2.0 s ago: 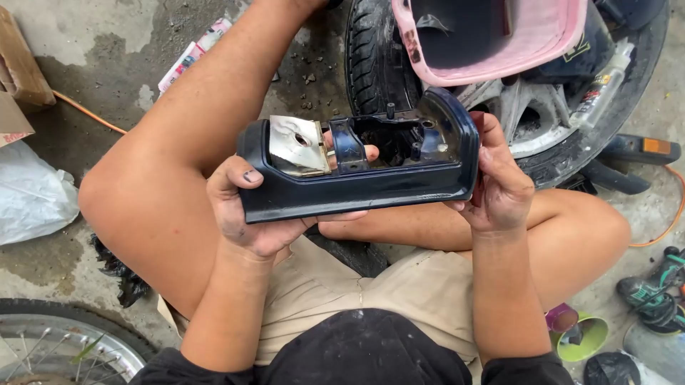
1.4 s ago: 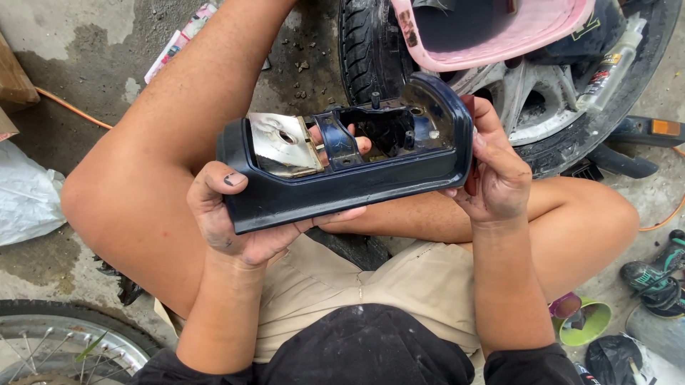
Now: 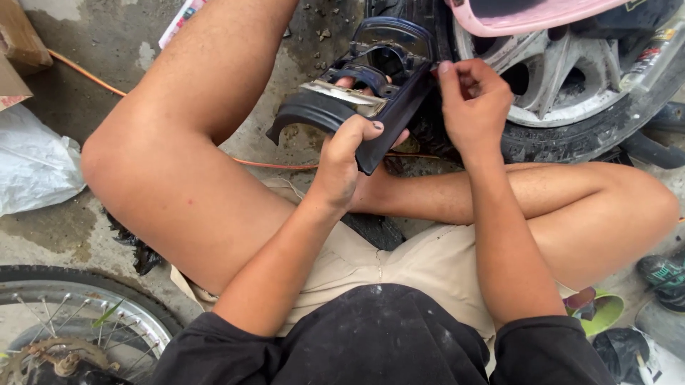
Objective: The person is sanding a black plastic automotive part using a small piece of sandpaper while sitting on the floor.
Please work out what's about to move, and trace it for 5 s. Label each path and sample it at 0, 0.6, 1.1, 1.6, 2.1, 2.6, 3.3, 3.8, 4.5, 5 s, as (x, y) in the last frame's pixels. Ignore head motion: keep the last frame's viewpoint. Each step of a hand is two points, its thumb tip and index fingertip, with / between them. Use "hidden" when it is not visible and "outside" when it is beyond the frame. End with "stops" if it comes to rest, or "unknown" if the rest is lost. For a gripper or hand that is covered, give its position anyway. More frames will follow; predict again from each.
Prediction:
black plastic automotive housing: (364, 94) (359, 94) (358, 92) (357, 87) (361, 86) (371, 87) (368, 80) (365, 78) (367, 78) (370, 81)
small reddish sandpaper piece: (439, 71) (454, 89) (451, 77) (434, 78) (444, 99) (442, 105) (451, 63) (435, 59) (435, 61) (440, 59)
left hand: (370, 125)/(380, 89) (362, 120)/(351, 76) (368, 118)/(380, 114) (361, 117)/(374, 113) (365, 119)/(355, 67) (372, 116)/(386, 103) (355, 118)/(348, 67) (359, 114)/(348, 65) (362, 116)/(351, 68) (362, 112)/(373, 115)
right hand: (446, 67)/(445, 76) (438, 82)/(444, 102) (436, 73)/(447, 88) (432, 71)/(442, 89) (434, 74)/(442, 89) (433, 79)/(440, 93) (450, 67)/(444, 55) (428, 60)/(435, 69) (431, 63)/(438, 69) (434, 61)/(443, 73)

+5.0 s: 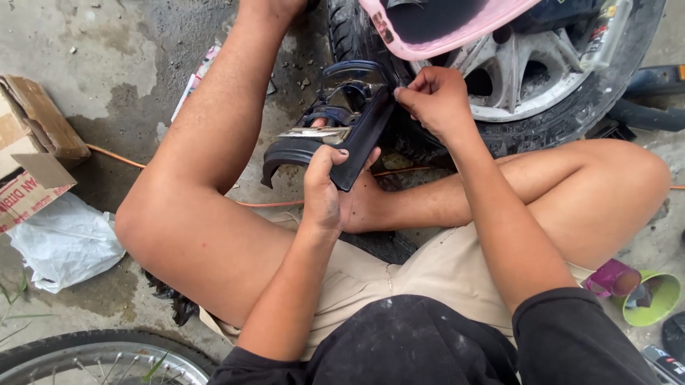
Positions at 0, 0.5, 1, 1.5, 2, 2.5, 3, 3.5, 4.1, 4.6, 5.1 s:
black plastic automotive housing: (338, 125) (332, 130) (334, 131) (333, 133) (335, 133) (336, 133) (335, 132) (332, 136) (334, 133) (325, 132) (320, 143)
small reddish sandpaper piece: (405, 90) (403, 93) (408, 92) (398, 105) (401, 116) (419, 122) (411, 105) (414, 112) (410, 116) (404, 103) (412, 92)
left hand: (338, 152)/(347, 153) (339, 160)/(323, 117) (340, 161)/(327, 117) (341, 166)/(328, 119) (338, 166)/(325, 119) (338, 167)/(325, 120) (339, 164)/(326, 120) (338, 164)/(327, 120) (345, 159)/(331, 120) (339, 160)/(323, 118) (341, 155)/(347, 144)
right hand: (400, 92)/(410, 101) (397, 96)/(407, 102) (403, 92)/(415, 91) (414, 149)/(392, 101) (414, 165)/(401, 114) (425, 128)/(439, 106) (407, 122)/(395, 105) (432, 127)/(410, 107) (434, 124)/(413, 114) (419, 121)/(401, 103) (436, 97)/(406, 87)

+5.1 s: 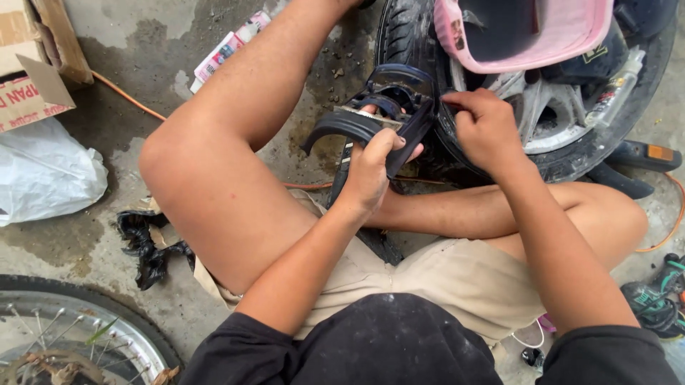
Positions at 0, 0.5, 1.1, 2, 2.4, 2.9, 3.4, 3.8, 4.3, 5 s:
small reddish sandpaper piece: (446, 105) (437, 118) (436, 124) (430, 117) (425, 129) (429, 117) (464, 122) (437, 128) (443, 135) (446, 123)
left hand: (404, 132)/(399, 128) (401, 137)/(396, 134) (399, 136)/(397, 132) (392, 137)/(395, 137) (384, 136)/(387, 135) (390, 130)/(391, 128) (380, 134)/(383, 134) (391, 138)/(390, 139) (385, 141)/(390, 132) (374, 157)/(367, 114)
right hand: (466, 114)/(442, 99) (453, 118)/(438, 112) (449, 124)/(437, 120) (436, 135)/(421, 117) (439, 126)/(424, 122) (434, 137)/(420, 120) (466, 139)/(452, 107) (440, 158)/(423, 118) (448, 152)/(432, 121) (442, 127)/(431, 107)

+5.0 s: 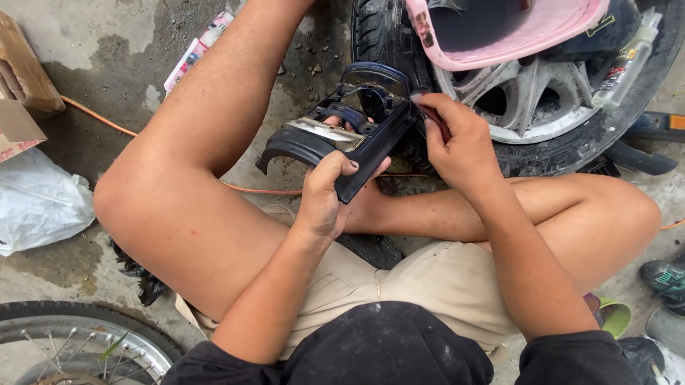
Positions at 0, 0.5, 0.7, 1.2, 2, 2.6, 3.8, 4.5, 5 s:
small reddish sandpaper piece: (430, 115) (422, 109) (425, 113) (422, 100) (428, 122) (423, 108) (440, 112) (429, 121) (420, 106)
left hand: (347, 168)/(339, 116) (364, 152)/(367, 140) (374, 149)/(377, 138) (369, 151)/(372, 142) (365, 153)/(361, 146) (368, 152)/(366, 142) (362, 149)/(365, 145) (363, 150)/(363, 146) (360, 150)/(362, 141)
right hand: (427, 121)/(412, 99) (427, 134)/(415, 112) (435, 127)/(424, 120) (437, 120)/(414, 98) (441, 132)/(422, 114) (425, 131)/(417, 108) (448, 120)/(434, 102) (445, 114)/(428, 114) (421, 126)/(412, 106)

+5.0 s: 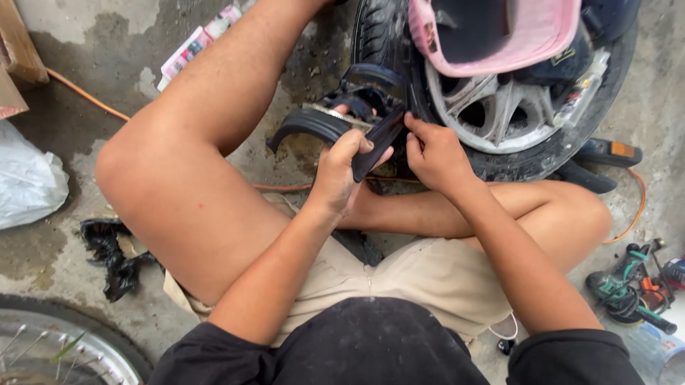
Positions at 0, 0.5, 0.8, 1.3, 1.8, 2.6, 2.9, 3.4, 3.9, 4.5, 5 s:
small reddish sandpaper piece: (410, 119) (413, 114) (411, 122) (411, 118) (423, 113) (409, 121) (413, 128) (410, 127) (407, 118) (397, 133) (462, 138)
left hand: (374, 137)/(370, 134) (376, 140)/(365, 134) (376, 139)/(366, 129) (377, 136)/(361, 129) (375, 136)/(356, 132) (376, 138)/(364, 132) (375, 141)/(365, 133) (377, 140)/(364, 129) (374, 134)/(361, 125) (372, 142)/(365, 133) (301, 145)/(327, 115)
right hand: (411, 136)/(403, 119) (418, 131)/(408, 113) (422, 131)/(409, 124) (423, 134)/(407, 120) (430, 124)/(418, 111) (416, 139)/(404, 121) (424, 129)/(410, 123) (418, 130)/(406, 130) (412, 136)/(400, 116) (407, 140)/(393, 141) (459, 147)/(462, 117)

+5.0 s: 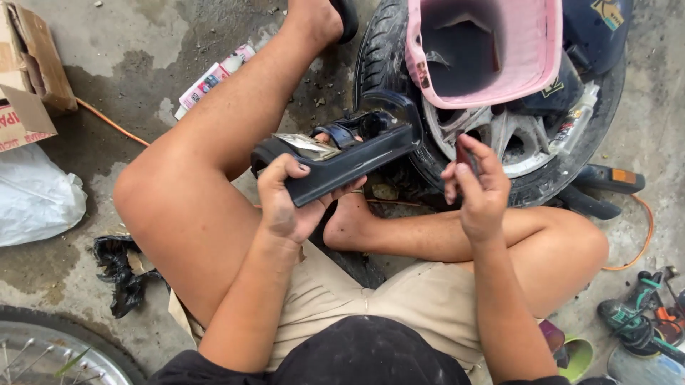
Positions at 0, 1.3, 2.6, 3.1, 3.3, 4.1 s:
black plastic automotive housing: (342, 148) (357, 138) stops
small reddish sandpaper piece: (466, 156) (381, 156) (378, 139) (371, 152) (359, 163) (398, 127)
left hand: (304, 167)/(331, 137) (341, 156)/(349, 143) (329, 154)/(334, 141) (324, 167)/(334, 144) (327, 167)/(335, 144) (321, 164)/(335, 142)
right hand: (463, 165)/(466, 136) (376, 184)/(378, 150) (392, 168)/(378, 141) (379, 173)/(368, 154) (362, 186)/(358, 167) (403, 138)/(393, 126)

